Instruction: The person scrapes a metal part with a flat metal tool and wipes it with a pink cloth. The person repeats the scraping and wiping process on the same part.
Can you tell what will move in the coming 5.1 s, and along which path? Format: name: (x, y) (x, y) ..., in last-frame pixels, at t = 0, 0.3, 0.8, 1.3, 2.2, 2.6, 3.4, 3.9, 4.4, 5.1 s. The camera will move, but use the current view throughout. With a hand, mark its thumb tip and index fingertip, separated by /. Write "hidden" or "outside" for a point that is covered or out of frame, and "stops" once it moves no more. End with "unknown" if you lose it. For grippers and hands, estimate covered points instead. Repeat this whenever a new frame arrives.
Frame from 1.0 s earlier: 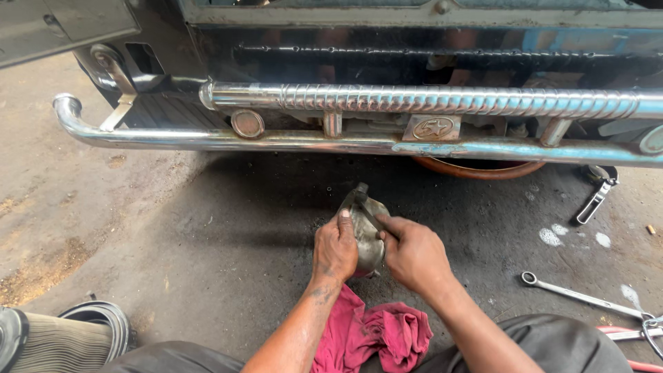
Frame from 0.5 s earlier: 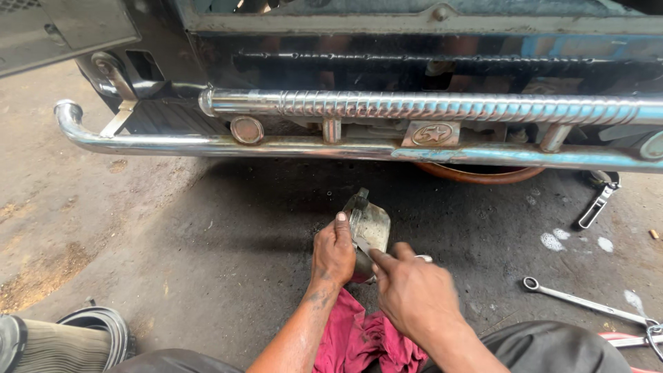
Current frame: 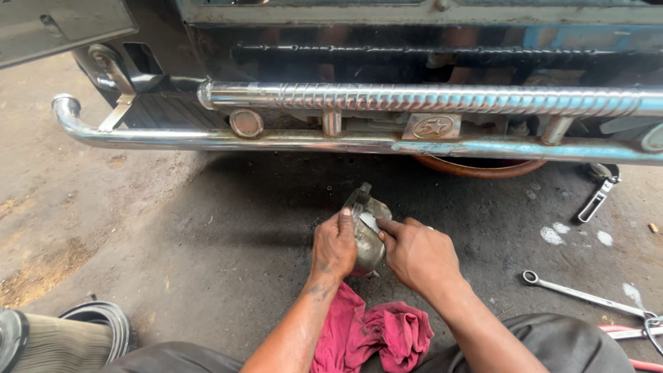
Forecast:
flat metal scraper blade: (373, 224) (376, 222) (374, 233) (373, 238) (381, 221) (376, 231) (391, 228) (358, 231) stops
left hand: (348, 209)/(355, 222) (347, 210)/(356, 225) (346, 202)/(353, 218) (347, 199)/(352, 215) (346, 203)/(350, 224) (346, 199)/(349, 224) (344, 203)/(349, 225) (339, 198)/(350, 222) stops
right hand: (385, 239)/(383, 227) (384, 237)/(385, 223) (391, 241)/(384, 215) (398, 239)/(379, 217) (391, 241)/(382, 216) (390, 242)/(383, 221) (395, 246)/(392, 224) (372, 241)/(360, 214) (375, 244)/(362, 216) (376, 249)/(366, 231)

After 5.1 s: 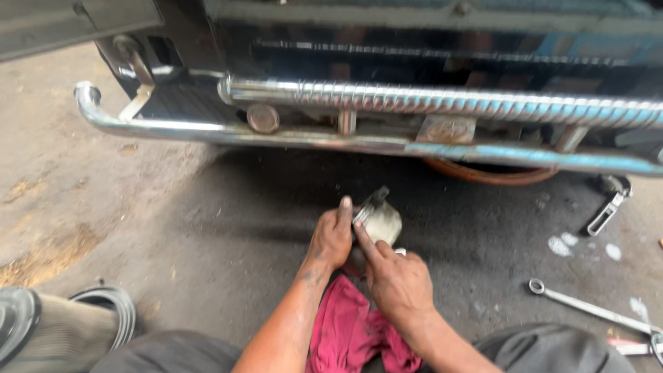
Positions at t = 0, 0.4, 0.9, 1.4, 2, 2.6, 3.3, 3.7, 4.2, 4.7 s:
round metal housing: (376, 230) (371, 235) (371, 233) (370, 235) (369, 234) (369, 234) (374, 235) (374, 232) (373, 234) (358, 258)
flat metal scraper blade: (363, 230) (383, 214) (363, 235) (364, 235) (366, 230) (367, 227) (368, 235) (361, 228) (418, 192) (400, 223)
left hand: (349, 194)/(356, 216) (347, 198)/(352, 227) (345, 195)/(353, 225) (347, 195)/(347, 229) (340, 194)/(356, 217) (340, 196)/(355, 225) (343, 197)/(354, 226) (346, 198)/(348, 232) (359, 200)/(346, 234) (354, 248)/(359, 234)
right hand: (382, 249)/(373, 231) (385, 234)/(379, 208) (374, 250)/(370, 226) (372, 245)/(364, 228) (375, 239)/(367, 222) (383, 238)/(375, 215) (375, 244)/(368, 226) (360, 237)/(355, 214) (417, 218)/(414, 195) (406, 233)/(409, 216)

